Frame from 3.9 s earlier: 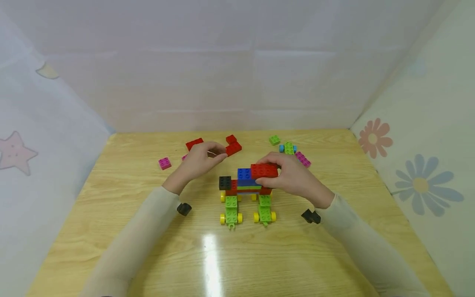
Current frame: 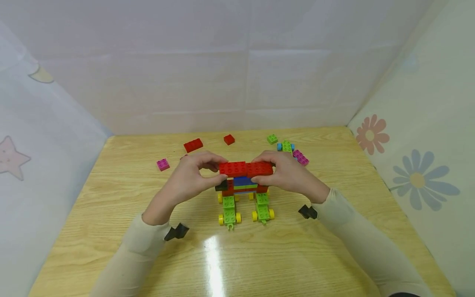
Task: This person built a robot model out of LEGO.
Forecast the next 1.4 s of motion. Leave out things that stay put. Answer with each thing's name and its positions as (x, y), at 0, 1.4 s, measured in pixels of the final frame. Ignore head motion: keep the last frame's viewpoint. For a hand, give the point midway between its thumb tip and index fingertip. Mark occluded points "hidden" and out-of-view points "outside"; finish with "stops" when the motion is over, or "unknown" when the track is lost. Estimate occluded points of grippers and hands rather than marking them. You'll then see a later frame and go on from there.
right hand: (245, 175) (230, 170)

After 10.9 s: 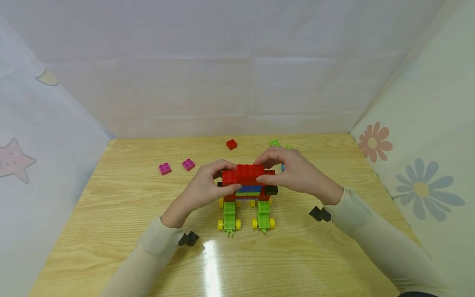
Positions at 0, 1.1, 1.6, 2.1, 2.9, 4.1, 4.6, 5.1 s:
multicolored wheeled LEGO robot model: (247, 200) (247, 199) (246, 199) (250, 201) (258, 202) stops
long red LEGO brick: (232, 177) (232, 177) (231, 178) (235, 180) (241, 181) stops
left hand: (234, 180) (234, 180) (233, 182) (238, 182) (247, 183) (182, 159) (182, 165) (182, 166)
right hand: (250, 173) (249, 176) (248, 177) (237, 175) (236, 176) (235, 182) stops

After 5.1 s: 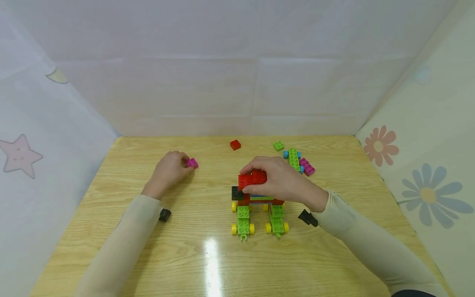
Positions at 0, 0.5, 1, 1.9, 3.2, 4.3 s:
square pink LEGO brick: (191, 163) (201, 159) (220, 163) (238, 176) (239, 178) (240, 179)
left hand: (185, 165) (194, 162) (214, 166) (232, 178) (233, 181) (232, 182)

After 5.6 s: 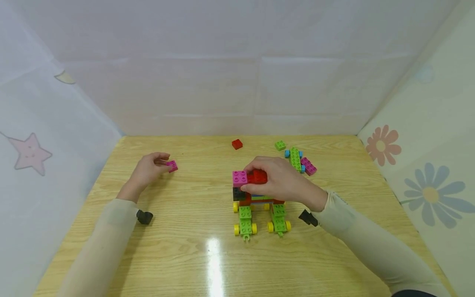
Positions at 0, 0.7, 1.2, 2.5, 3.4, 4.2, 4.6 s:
square pink LEGO brick: (171, 166) (172, 165) (172, 165) (213, 165) (225, 169) (229, 171) (232, 172)
left hand: (165, 161) (165, 167) (165, 167) (206, 167) (218, 172) (223, 174) (225, 175)

